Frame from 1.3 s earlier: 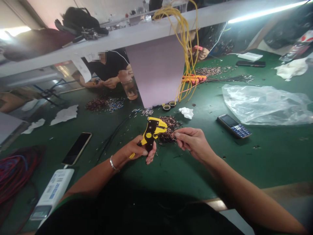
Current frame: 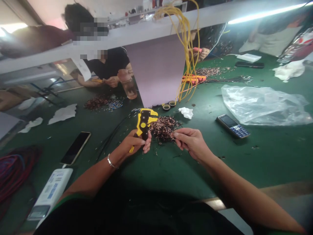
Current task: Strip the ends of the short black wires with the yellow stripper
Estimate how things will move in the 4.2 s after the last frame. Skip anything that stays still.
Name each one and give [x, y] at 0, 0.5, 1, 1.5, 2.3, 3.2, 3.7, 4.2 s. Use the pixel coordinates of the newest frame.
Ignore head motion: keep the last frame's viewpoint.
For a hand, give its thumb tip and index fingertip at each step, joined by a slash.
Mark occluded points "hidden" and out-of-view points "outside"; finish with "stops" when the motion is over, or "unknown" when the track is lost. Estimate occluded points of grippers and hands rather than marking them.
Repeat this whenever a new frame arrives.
yellow and black wire stripper: [143, 123] [146, 125] [143, 125] [148, 130] stops
short black wire: [175, 134] [165, 145] [169, 141] [181, 134] stops
left hand: [146, 144]/[151, 138] [151, 142]/[153, 136] [148, 145]/[151, 138] [143, 153]/[155, 145] [147, 152]/[154, 148] [145, 152]/[154, 147] [146, 151]/[153, 147] [147, 150]/[153, 147]
right hand: [174, 135]/[173, 137] [165, 147]/[163, 149] [169, 143]/[169, 144] [179, 132]/[179, 133] [178, 133]/[177, 135] stops

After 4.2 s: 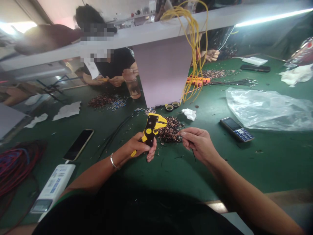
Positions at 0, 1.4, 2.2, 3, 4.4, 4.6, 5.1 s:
yellow and black wire stripper: [150, 130] [141, 119] [148, 125] [153, 128] [160, 135] stops
short black wire: [184, 134] [174, 138] [170, 143] [180, 135] [171, 143] stops
left hand: [150, 149]/[155, 146] [147, 139]/[151, 130] [153, 145]/[155, 138] [150, 151]/[161, 139] [154, 147]/[156, 143] [154, 147]/[155, 144] [154, 147]/[154, 146]
right hand: [181, 133]/[180, 135] [175, 141]/[174, 142] [171, 144]/[171, 146] [180, 137]/[177, 138] [172, 143]/[171, 146] stops

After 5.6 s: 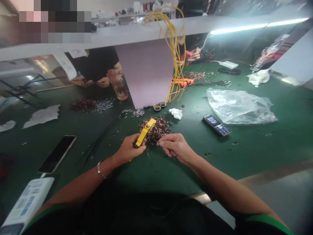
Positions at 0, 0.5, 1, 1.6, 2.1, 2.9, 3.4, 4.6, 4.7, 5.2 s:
yellow and black wire stripper: [145, 133] [144, 128] [141, 127] [139, 126] stops
short black wire: [159, 142] [160, 139] [159, 141] [154, 148] [166, 157] stops
dark keypad mobile phone: [217, 125] [217, 125] [217, 125] [217, 125] [217, 125] [207, 122] [204, 120] [200, 119] stops
left hand: [145, 147]/[144, 144] [142, 149]/[150, 139] [138, 148]/[149, 136] [137, 148]/[149, 137] stops
right hand: [159, 143]/[159, 145] [160, 140]/[160, 142] [159, 141]/[158, 144] [152, 149]/[154, 152] [196, 128]/[198, 118] [204, 128]/[214, 122] [200, 124]/[211, 120] [201, 125]/[205, 115] stops

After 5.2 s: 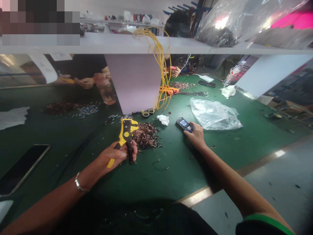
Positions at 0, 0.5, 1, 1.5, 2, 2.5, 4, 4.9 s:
yellow and black wire stripper: [126, 133] [126, 133] [126, 133] [124, 133] [124, 132] [122, 131] [134, 140] [135, 139]
short black wire: [154, 164] [154, 164] [154, 164] [154, 164] [145, 157] [137, 150] [143, 145] [145, 143]
left hand: [125, 156]/[134, 145] [124, 156]/[134, 145] [124, 155]/[135, 144] [123, 156]/[133, 144] [123, 156]/[132, 143] [124, 155]/[131, 140] [128, 165]/[137, 151] [125, 168]/[139, 148]
right hand: [186, 131]/[189, 123] [184, 129]/[189, 124] [184, 129]/[187, 122] [184, 129]/[187, 123] [160, 139]/[159, 131] [136, 152]/[134, 153] [146, 146]/[142, 150] [148, 143]/[144, 146]

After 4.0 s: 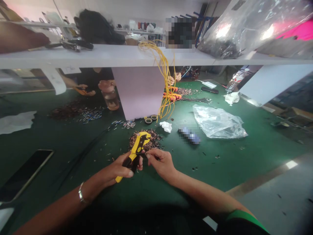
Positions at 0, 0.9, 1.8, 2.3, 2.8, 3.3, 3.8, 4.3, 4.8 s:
yellow and black wire stripper: [137, 148] [139, 148] [131, 142] [130, 140] [128, 139] [127, 139] [126, 139] [128, 141] [131, 146]
short black wire: [146, 153] [148, 151] [144, 148] [145, 151] [145, 155] [146, 157] [148, 157] [145, 160] [155, 153]
left hand: [130, 176]/[140, 161] [127, 178]/[142, 157] [126, 168]/[129, 163] [120, 169]/[133, 160] [113, 172]/[137, 154] [110, 172]/[136, 153] [108, 173]/[122, 166] [109, 175]/[134, 158] [120, 176]/[139, 156]
right hand: [149, 155]/[145, 159] [151, 152]/[147, 155] [146, 147]/[142, 149] [147, 153]/[143, 155] [148, 157]/[143, 158] [149, 159]/[145, 161] [150, 158]/[145, 160] [146, 161]/[142, 164] [157, 152]/[155, 156]

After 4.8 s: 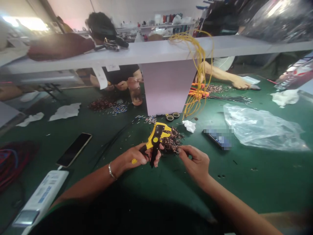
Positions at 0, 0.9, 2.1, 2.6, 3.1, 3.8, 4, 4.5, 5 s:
yellow and black wire stripper: [156, 138] [167, 152] [167, 155] [165, 150] [161, 143] [161, 143] [160, 144] [157, 139] [159, 142]
short black wire: [179, 149] [180, 163] [181, 167] [178, 163] [173, 152] [172, 154] [172, 154] [175, 151] [178, 150]
left hand: [145, 164]/[162, 149] [154, 163]/[164, 144] [155, 161]/[161, 148] [154, 159]/[159, 151] [160, 163]/[160, 156] [163, 160]/[159, 157] [163, 160]/[157, 158] [153, 163]/[161, 157] [150, 165]/[163, 158]
right hand: [181, 148]/[178, 152] [175, 154]/[174, 156] [173, 159]/[175, 161] [172, 155]/[173, 159] [173, 153]/[172, 155] [173, 155]/[170, 158] [173, 155]/[170, 159] [176, 152]/[174, 155] [177, 151]/[176, 153]

